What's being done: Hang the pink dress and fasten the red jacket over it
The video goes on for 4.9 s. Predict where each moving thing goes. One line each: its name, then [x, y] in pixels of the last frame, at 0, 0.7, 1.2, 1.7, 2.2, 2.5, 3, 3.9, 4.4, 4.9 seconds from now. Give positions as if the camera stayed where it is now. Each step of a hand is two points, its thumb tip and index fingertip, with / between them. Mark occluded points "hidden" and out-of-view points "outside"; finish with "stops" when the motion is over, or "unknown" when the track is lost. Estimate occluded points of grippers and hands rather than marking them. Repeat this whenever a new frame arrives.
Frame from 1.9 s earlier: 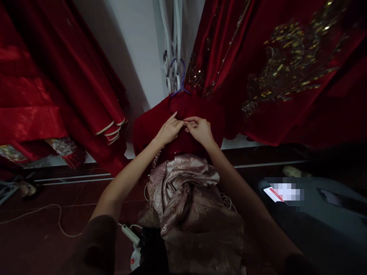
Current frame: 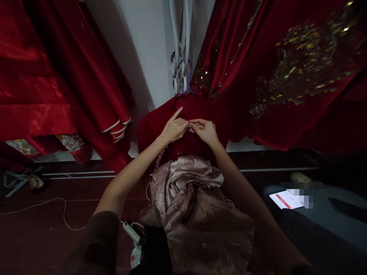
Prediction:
red jacket with jeweled buttons: [185, 130] [184, 130] [184, 130] [184, 129] [183, 135] [181, 128] [183, 129] [181, 125] [183, 122] [184, 121]
left hand: [188, 126]/[187, 129] [186, 126]/[185, 126] [186, 125]/[185, 125] [187, 128]/[187, 128] [174, 139]/[169, 127] [172, 145]/[173, 138] [168, 143]/[172, 140] [169, 141]/[169, 139] [176, 157]/[179, 151] [181, 154]/[180, 154]
right hand: [189, 124]/[189, 123] [188, 129]/[186, 123] [188, 127]/[188, 122] [189, 128]/[190, 120] [189, 136]/[189, 132] [179, 144]/[178, 141] [181, 143]/[179, 142] [181, 146]/[181, 141] [186, 153]/[183, 149] [185, 151]/[186, 149]

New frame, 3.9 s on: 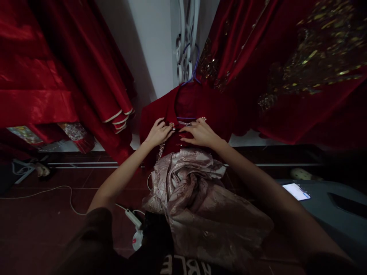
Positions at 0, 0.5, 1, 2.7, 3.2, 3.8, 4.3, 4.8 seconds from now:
red jacket with jeweled buttons: [185, 116] [187, 113] [188, 112] [193, 102] [197, 101] [160, 142] [144, 160] [146, 156]
pink brocade dress: [196, 200] [196, 200] [196, 200] [196, 200] [196, 200] [197, 178] stops
left hand: [171, 132]/[171, 131] [178, 148]/[181, 143] [183, 146]/[182, 146] [148, 122]/[144, 109] [149, 106]/[151, 106] unknown
right hand: [184, 137]/[183, 133] [189, 145]/[185, 141] [188, 143]/[188, 141] [213, 109]/[216, 108] [226, 95]/[230, 98] [236, 103]/[232, 112] [229, 105]/[229, 104] [232, 103]/[227, 100]

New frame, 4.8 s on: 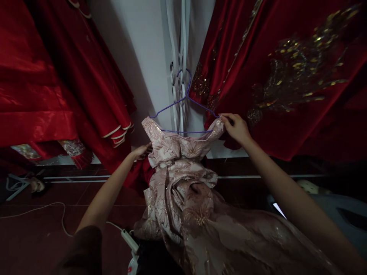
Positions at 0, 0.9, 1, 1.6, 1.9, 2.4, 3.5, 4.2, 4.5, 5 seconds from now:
left hand: [150, 142]/[152, 148] [142, 124]/[141, 126] [140, 127]/[139, 128] [163, 144]/[160, 144] [191, 139]/[191, 137] [193, 144]/[192, 143] [143, 128]/[142, 130] [139, 134]/[138, 132] [139, 136]/[138, 134] [139, 128]/[139, 127]
right hand: [223, 119]/[219, 115] [228, 118]/[227, 118] [231, 121]/[229, 120] [224, 141]/[223, 138] [216, 149]/[214, 149] [243, 134]/[244, 133] [215, 115]/[213, 117] [217, 112]/[214, 115] stops

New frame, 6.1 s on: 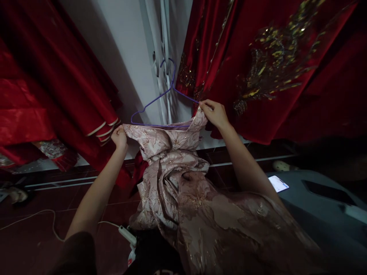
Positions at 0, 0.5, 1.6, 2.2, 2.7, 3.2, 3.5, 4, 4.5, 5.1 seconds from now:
red jacket with jeweled buttons: [136, 170] [136, 170] [136, 170] [136, 170] [136, 170] [137, 167] [131, 169] [124, 142] [141, 140] [133, 132]
left hand: [122, 126]/[123, 126] [126, 134]/[128, 134] [125, 124]/[126, 123] [135, 105]/[137, 103] [142, 107]/[142, 112] [151, 151]/[149, 148] [141, 143]/[140, 141] [130, 103]/[127, 101] [166, 111]/[166, 108] [154, 107]/[152, 109]
right hand: [200, 103]/[198, 107] [202, 102]/[200, 106] [202, 101]/[204, 109] [201, 102]/[202, 110] [197, 103]/[199, 111] [197, 104]/[200, 111] [197, 103]/[200, 111] [199, 103]/[201, 109] [195, 105]/[198, 113] [171, 120]/[167, 117]

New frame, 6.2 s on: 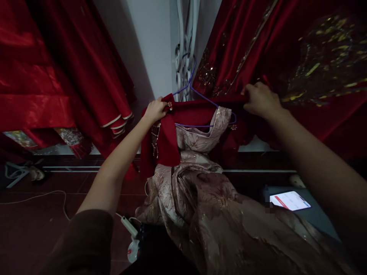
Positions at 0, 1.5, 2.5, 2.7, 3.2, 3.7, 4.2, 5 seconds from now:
red jacket with jeweled buttons: [172, 134] [186, 132] stops
left hand: [169, 111]/[168, 108] [183, 133]/[180, 129] [178, 134]/[182, 129] [179, 134]/[180, 128] [175, 132]/[177, 130] [178, 132]/[179, 128] [180, 132]/[184, 125] [179, 131]/[180, 126]
right hand: [238, 104]/[241, 98] [189, 124]/[193, 126] [188, 130]/[187, 126] stops

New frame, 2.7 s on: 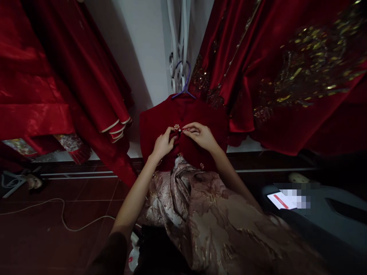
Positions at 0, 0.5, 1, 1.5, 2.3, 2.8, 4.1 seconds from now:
left hand: [176, 137]/[177, 131] [172, 135]/[174, 133] [175, 135]/[176, 131] [177, 135]/[181, 128] [175, 134]/[177, 129] [179, 134]/[179, 130] [182, 133]/[184, 130]

